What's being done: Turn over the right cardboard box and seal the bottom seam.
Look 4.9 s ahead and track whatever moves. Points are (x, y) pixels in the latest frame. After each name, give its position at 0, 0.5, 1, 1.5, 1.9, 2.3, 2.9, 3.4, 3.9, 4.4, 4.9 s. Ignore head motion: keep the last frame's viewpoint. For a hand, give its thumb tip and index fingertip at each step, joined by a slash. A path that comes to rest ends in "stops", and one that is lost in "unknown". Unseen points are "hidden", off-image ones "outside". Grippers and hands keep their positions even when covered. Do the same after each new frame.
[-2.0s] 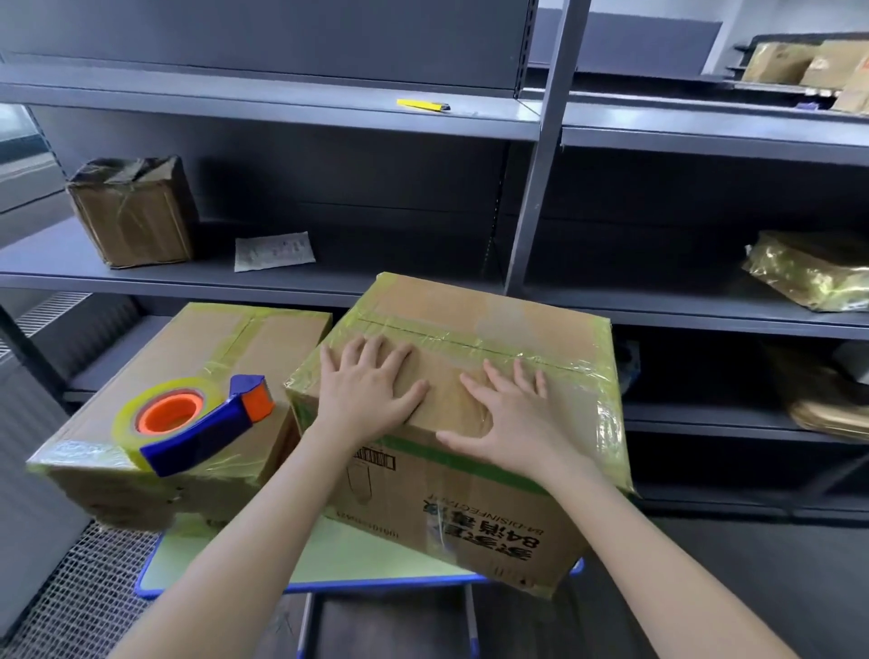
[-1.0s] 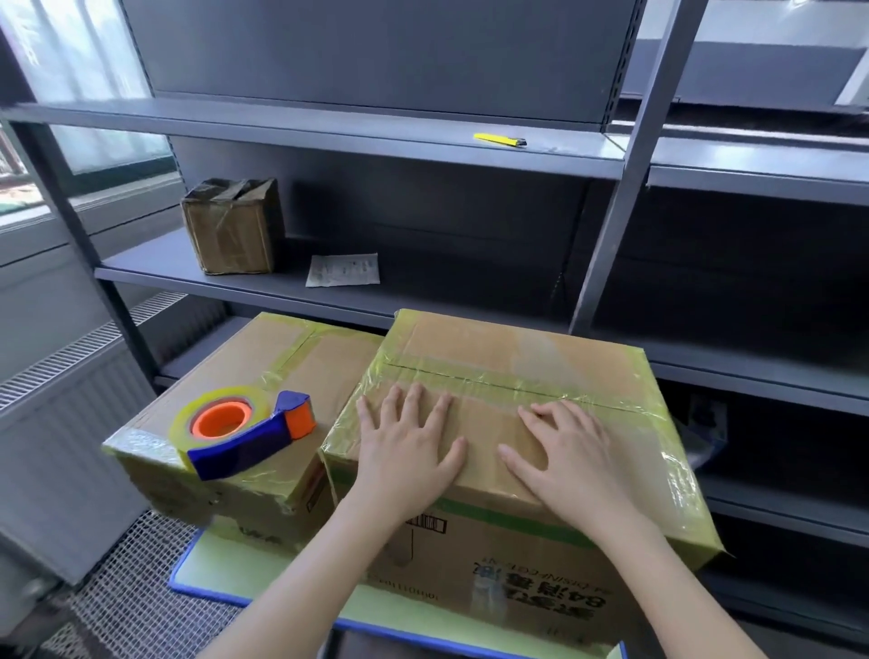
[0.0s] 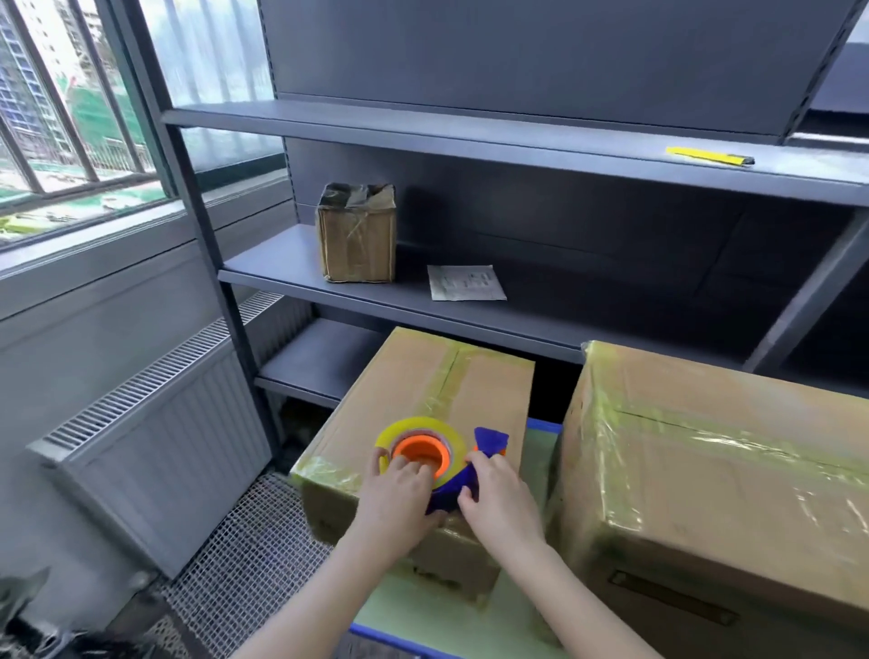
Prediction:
blue and orange tape dispenser with tape roll: (439, 462) (446, 415) (617, 352) outside outside outside (860, 434) (864, 431) (837, 427) (831, 426) (828, 427)
left hand: (455, 503)/(430, 471) (451, 475)/(430, 459) (624, 411)/(594, 398) (854, 383)/(809, 412) (824, 365)/(819, 386) (774, 385)/(768, 387) (703, 380)/(711, 380) (584, 377)/(578, 379) (561, 389)/(565, 394) (590, 416)/(569, 417) (673, 443)/(637, 388)
right hand: (462, 475)/(460, 450) (459, 433)/(466, 434) (609, 366)/(640, 360) outside outside (855, 425)/(853, 326) (815, 397)/(782, 318) (820, 379)/(741, 340) (788, 378)/(715, 345) stops

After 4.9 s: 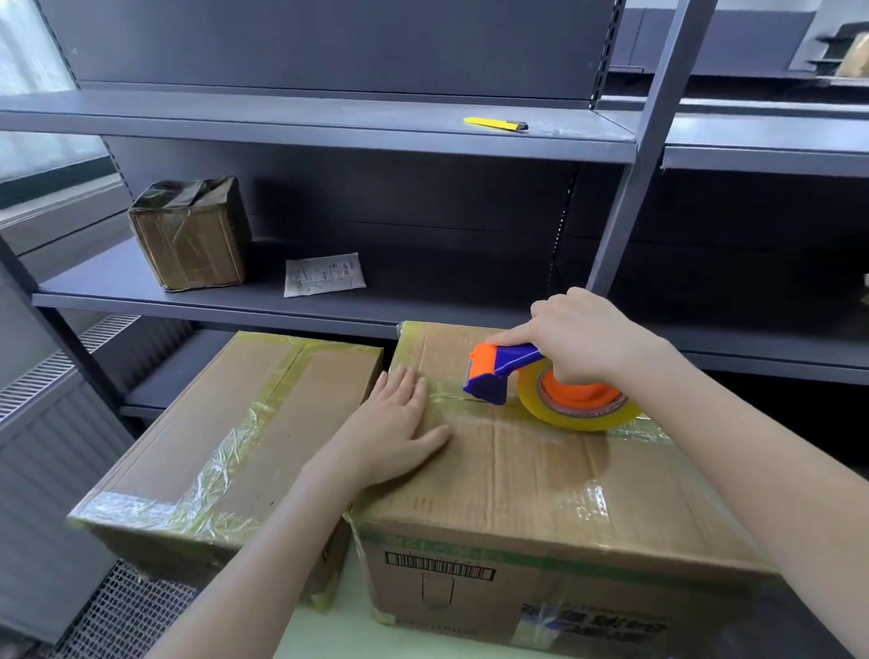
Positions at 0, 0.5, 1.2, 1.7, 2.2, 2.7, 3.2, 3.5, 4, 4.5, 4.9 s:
blue and orange tape dispenser with tape roll: (557, 380) (546, 382) (565, 380) (677, 386) (664, 394) (621, 394) (630, 395) (713, 404) (695, 405) (754, 424) (795, 433)
left hand: (447, 417)/(426, 366) (491, 434)/(469, 366) (512, 439)/(459, 364) (526, 444)/(464, 362) (594, 447)/(544, 370) (560, 460)/(520, 374) (546, 465)/(505, 377) (558, 466)/(507, 375) (636, 461)/(587, 380) (644, 475)/(582, 383) (721, 480)/(640, 383)
right hand: (529, 342)/(469, 317) (517, 353)/(461, 328) (539, 349)/(471, 327) (648, 340)/(561, 336) (622, 355)/(552, 353) (586, 354)/(518, 343) (603, 356)/(526, 339) (686, 361)/(598, 342) (661, 366)/(584, 354) (731, 384)/(643, 354) (766, 381)/(682, 354)

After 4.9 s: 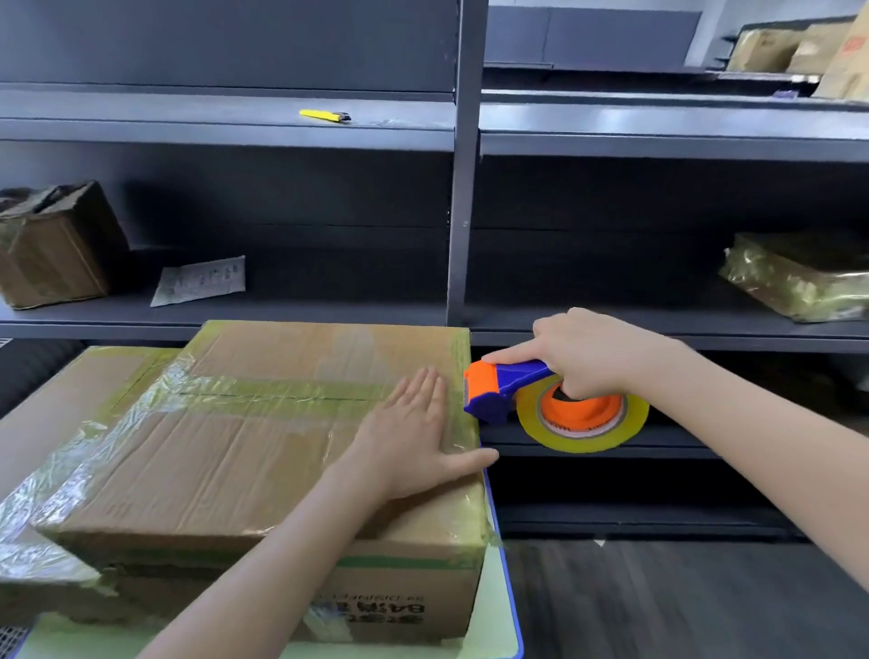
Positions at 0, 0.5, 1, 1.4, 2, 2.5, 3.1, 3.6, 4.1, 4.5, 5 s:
large cardboard box with green stripe: (285, 476) (285, 476) (285, 476) (285, 476) (285, 476) (285, 476) (285, 476) (285, 476) (285, 476) (320, 471) (337, 473)
blue and orange tape dispenser with tape roll: (559, 398) (567, 415) (611, 419) (591, 444) (573, 452) (576, 402) (411, 337) (282, 351) (263, 375) (309, 367) (309, 367)
left hand: (492, 450)/(443, 364) (495, 465)/(449, 367) (484, 455)/(446, 364) (486, 457)/(480, 371) (490, 457)/(495, 380) (504, 457)/(477, 448) (387, 433)/(410, 395) (180, 415)/(212, 380) (172, 418)/(203, 383) (191, 440)/(211, 396) (215, 414)/(234, 385)
right hand: (540, 352)/(464, 332) (551, 383)/(486, 342) (585, 391)/(517, 347) (575, 402)/(497, 380) (550, 413)/(492, 419) (559, 370)/(508, 335) (417, 361)/(398, 296) (283, 401)/(267, 332) (270, 449)/(264, 389) (323, 433)/(301, 399) (289, 456)/(326, 390)

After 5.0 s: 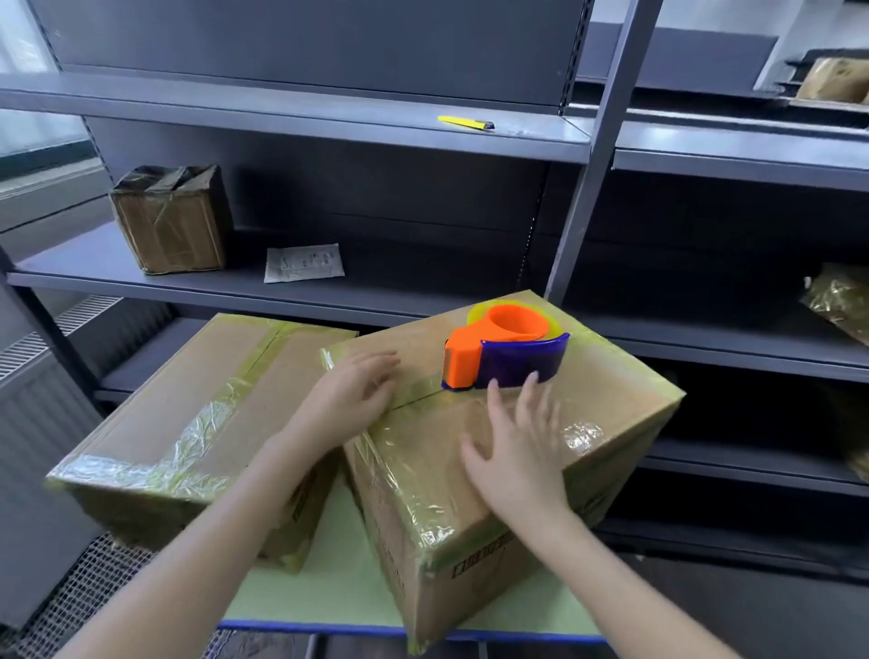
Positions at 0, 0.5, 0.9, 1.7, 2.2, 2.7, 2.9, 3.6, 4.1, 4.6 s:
large cardboard box with green stripe: (496, 442) (493, 440) (468, 445) (477, 448) (497, 438) stops
blue and orange tape dispenser with tape roll: (505, 345) (505, 345) (505, 345) (505, 345) (505, 345) (501, 330) (517, 326) (567, 343) (584, 383) (509, 517)
left hand: (393, 379)/(401, 356) (405, 386)/(423, 350) (406, 411)/(407, 388) (509, 490)/(448, 378) (497, 373)/(476, 351) (480, 362)/(489, 368) (471, 334)/(484, 340) (462, 335)/(472, 340) (452, 352)/(462, 364) (357, 418)/(349, 438)
right hand: (466, 420)/(492, 367) (445, 429)/(460, 388) (474, 430)/(461, 398) (487, 518)/(493, 404) (562, 379)/(553, 350) (511, 348)/(502, 324) (530, 323)/(518, 315) (534, 361)/(492, 285) (521, 374)/(482, 296) (465, 480)/(415, 385)

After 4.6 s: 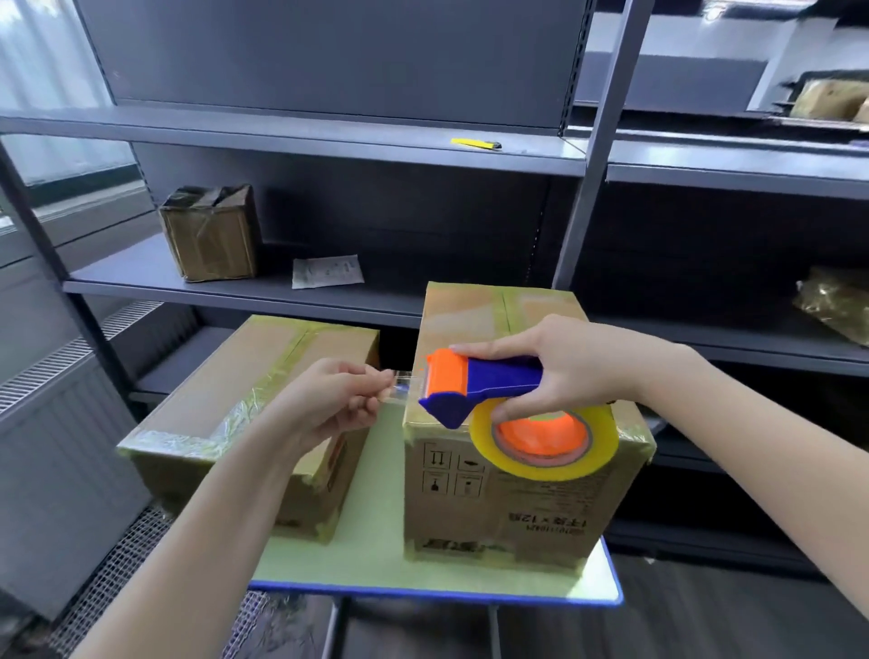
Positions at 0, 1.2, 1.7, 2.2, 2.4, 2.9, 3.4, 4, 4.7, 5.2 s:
large cardboard box with green stripe: (513, 424) (513, 424) (513, 424) (513, 424) (493, 417) (492, 413) (500, 409) (500, 409) (500, 409) (477, 405)
blue and orange tape dispenser with tape roll: (523, 410) (610, 410) (617, 411) (605, 410) (569, 405) (575, 403) (673, 399) (719, 415) (699, 412) (671, 428)
left hand: (395, 379)/(390, 393) (405, 411)/(398, 440) (393, 416)/(403, 420) (449, 451)/(438, 409) (419, 435)/(419, 395) (481, 445)/(483, 409) (472, 444)/(475, 404) (569, 449)/(535, 406) (588, 462)/(577, 413) (555, 438)/(542, 412)
right hand: (486, 413)/(445, 343) (550, 410)/(503, 368) (552, 409)/(505, 368) (540, 406)/(497, 369) (511, 401)/(473, 364) (522, 399)/(481, 364) (618, 405)/(560, 360) (662, 419)/(605, 378) (645, 415)/(588, 374) (628, 438)/(569, 379)

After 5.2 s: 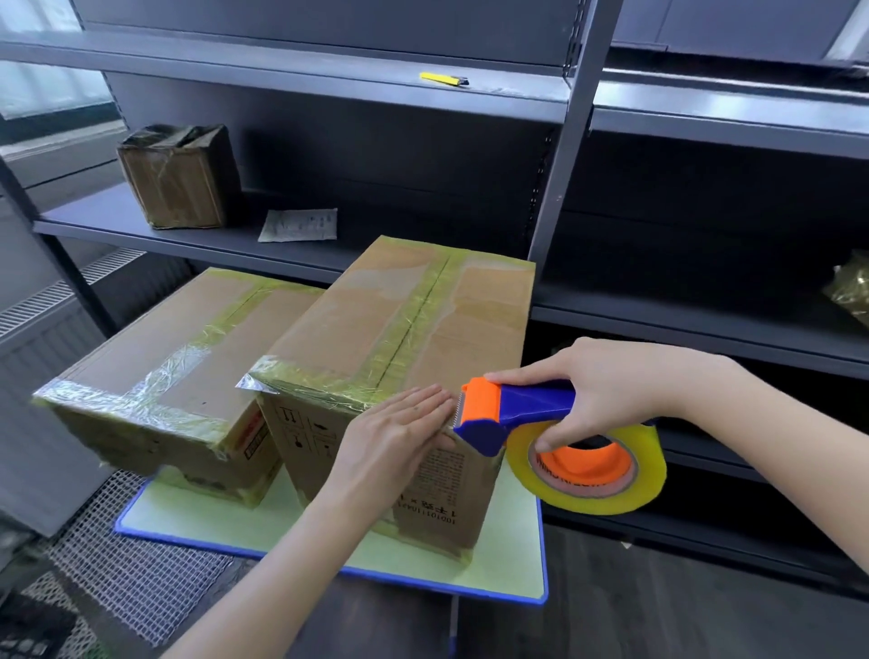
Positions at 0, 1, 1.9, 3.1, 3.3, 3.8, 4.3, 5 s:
blue and orange tape dispenser with tape roll: (563, 442) (643, 495) (618, 514) (391, 311) (400, 313) (406, 319) stops
left hand: (452, 434)/(453, 401) (464, 435)/(455, 408) (492, 443)/(492, 409) (233, 352)/(242, 382) (249, 352)/(247, 392) (263, 372)/(263, 398) (254, 378)/(246, 394) (260, 375)/(249, 398)
right hand: (521, 446)/(471, 368) (613, 496)/(551, 418) (584, 504)/(539, 441) (368, 323)/(364, 283) (369, 334)/(357, 287) (278, 370)/(263, 340) (272, 385)/(256, 345) (273, 392)/(257, 349)

